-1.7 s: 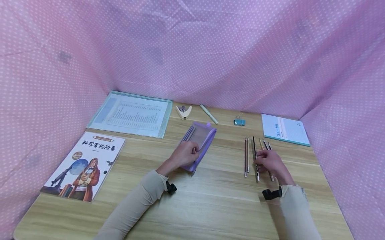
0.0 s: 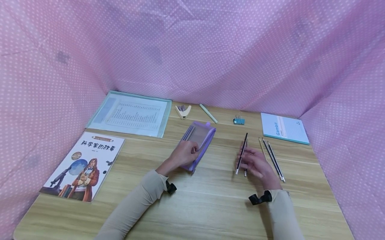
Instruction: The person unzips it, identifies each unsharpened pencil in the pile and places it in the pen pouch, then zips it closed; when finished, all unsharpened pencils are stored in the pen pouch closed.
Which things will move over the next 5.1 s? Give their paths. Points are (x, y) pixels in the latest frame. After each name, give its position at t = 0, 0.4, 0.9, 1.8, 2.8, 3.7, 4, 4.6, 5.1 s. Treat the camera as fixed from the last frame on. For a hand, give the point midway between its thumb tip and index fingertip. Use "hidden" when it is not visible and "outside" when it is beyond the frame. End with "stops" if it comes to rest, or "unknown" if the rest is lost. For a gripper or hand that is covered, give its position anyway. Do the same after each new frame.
dark unsharpened pencil: (242, 153) (229, 153) (216, 152) (207, 151) hidden hidden hidden hidden hidden
right hand: (241, 153) (228, 152) (214, 152) (205, 150) (203, 147) (217, 141) (220, 134) (216, 127) (215, 130)

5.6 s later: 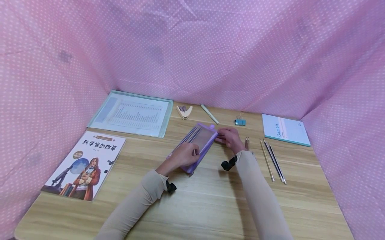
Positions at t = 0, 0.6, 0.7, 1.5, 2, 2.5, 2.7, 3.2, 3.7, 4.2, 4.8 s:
left hand: (197, 158) (187, 152) (184, 151) (171, 160) (173, 162) (172, 156) (171, 153) (172, 147) stops
right hand: (218, 131) (222, 133) (223, 134) (228, 140) (229, 143) (229, 148) (228, 151) (228, 155) (227, 155) (225, 153) (198, 156)

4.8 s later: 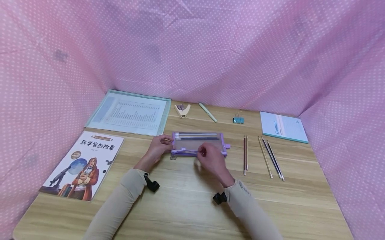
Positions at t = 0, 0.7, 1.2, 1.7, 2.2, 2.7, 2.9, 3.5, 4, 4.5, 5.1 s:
right hand: (196, 155) (176, 162) (174, 161) (172, 160) (172, 163) (170, 166) (170, 165) (174, 163) (169, 164) (170, 162) (171, 161)

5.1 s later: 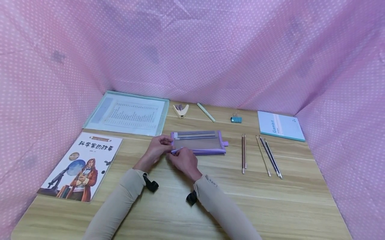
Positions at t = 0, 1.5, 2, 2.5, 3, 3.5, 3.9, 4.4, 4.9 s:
right hand: (170, 160) (173, 160) (173, 159) (179, 158) (183, 157) (188, 155) (192, 155) (198, 154) (204, 153)

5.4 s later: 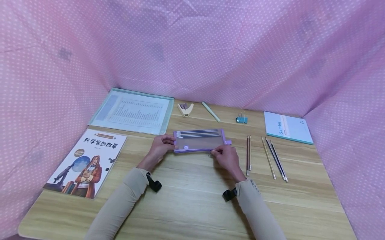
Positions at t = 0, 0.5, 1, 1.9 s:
right hand: (211, 153) (217, 154) (223, 153) (233, 155)

